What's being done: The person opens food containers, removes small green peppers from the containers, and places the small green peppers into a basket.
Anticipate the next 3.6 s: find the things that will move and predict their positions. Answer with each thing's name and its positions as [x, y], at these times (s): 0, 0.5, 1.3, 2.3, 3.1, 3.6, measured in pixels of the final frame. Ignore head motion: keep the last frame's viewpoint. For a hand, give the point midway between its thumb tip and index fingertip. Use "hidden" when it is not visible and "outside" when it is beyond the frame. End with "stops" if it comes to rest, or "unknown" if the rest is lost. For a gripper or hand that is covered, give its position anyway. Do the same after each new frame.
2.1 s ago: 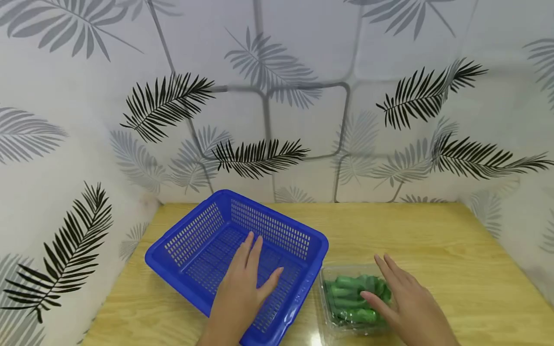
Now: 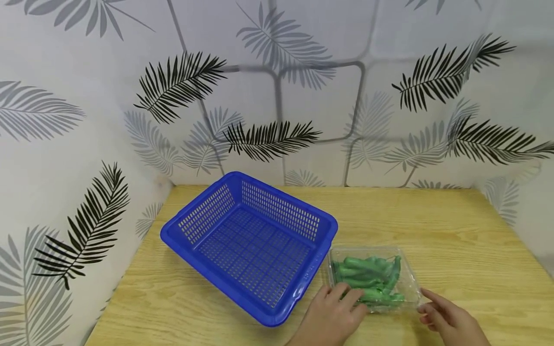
clear plastic clamshell container: [373, 280] [373, 280] [373, 279] [375, 280] [383, 284] [384, 286]
left hand: [357, 298] [357, 299] [357, 295] [349, 287] [351, 274] [346, 254]

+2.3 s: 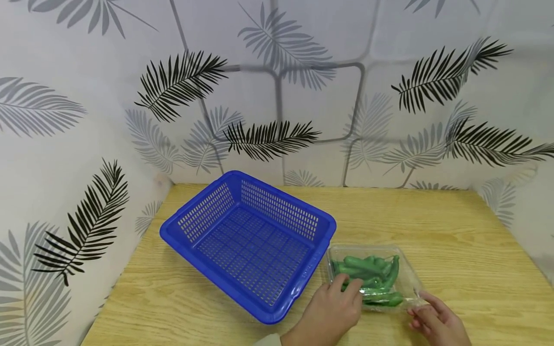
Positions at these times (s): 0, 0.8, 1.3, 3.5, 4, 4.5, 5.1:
left hand: [347, 286] [349, 273] [345, 253] [307, 235] [262, 237] [200, 234] [193, 240]

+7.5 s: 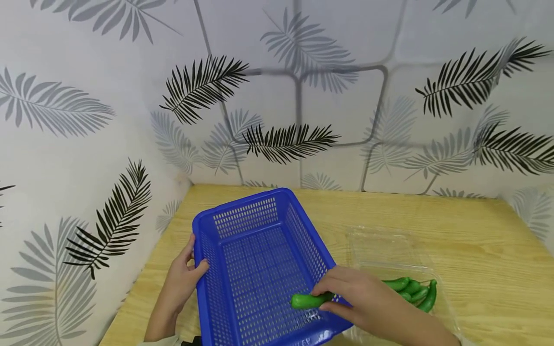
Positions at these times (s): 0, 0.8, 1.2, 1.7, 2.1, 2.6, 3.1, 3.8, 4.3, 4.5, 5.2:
small green pepper: [313, 301] [296, 340] [294, 345] outside [301, 345] stops
small green pepper: [394, 284] [394, 284] [394, 284] [394, 284] [394, 284] [394, 284] [394, 284] [384, 284] [383, 284] [384, 284] [355, 285]
left hand: [209, 241] [222, 235] [227, 232] stops
right hand: [315, 294] [305, 331] [305, 334] [308, 335] [302, 311] [345, 299] [379, 283] [385, 281] [385, 279] [385, 278] [360, 280]

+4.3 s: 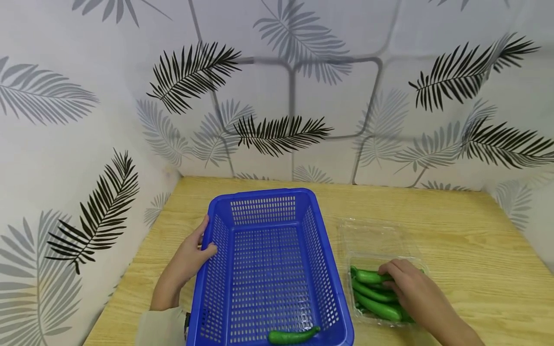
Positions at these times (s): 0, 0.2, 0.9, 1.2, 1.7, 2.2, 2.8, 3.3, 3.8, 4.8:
small green pepper: [373, 276] [375, 276] [348, 278] [333, 280] [308, 287] [287, 301] [284, 315] [286, 324] [287, 324] [292, 323]
right hand: [374, 271] [374, 269] [351, 272] [340, 273] [315, 280] [297, 292] [292, 306] [296, 311] [299, 314] [302, 279]

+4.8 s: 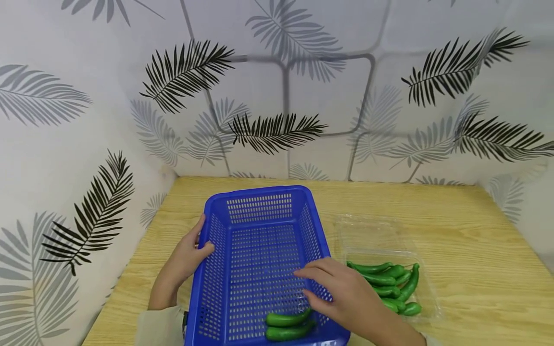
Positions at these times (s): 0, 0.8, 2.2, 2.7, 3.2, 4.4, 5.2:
small green pepper: [370, 268] [370, 268] [367, 268] [370, 270] [365, 264] [291, 278] [276, 299]
right hand: [298, 275] [355, 270] [370, 272] [374, 270] [370, 261] [305, 269] [290, 288]

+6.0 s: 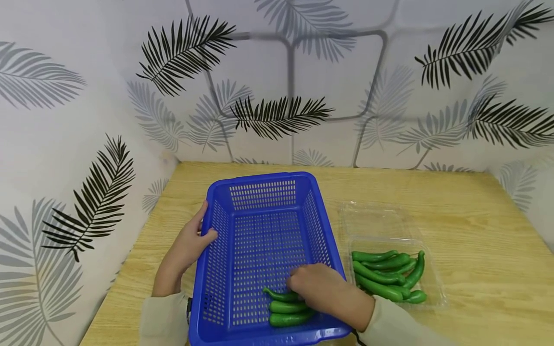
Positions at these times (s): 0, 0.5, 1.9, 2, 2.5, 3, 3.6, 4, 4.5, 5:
small green pepper: [379, 289] [379, 289] [376, 289] [376, 289] [375, 287] [380, 276] [351, 268] [311, 276] [288, 288] [285, 286]
right hand: [299, 286] [290, 278] [371, 281] [372, 283] [372, 284] [381, 274] [354, 266] [320, 271] [297, 279] [296, 274]

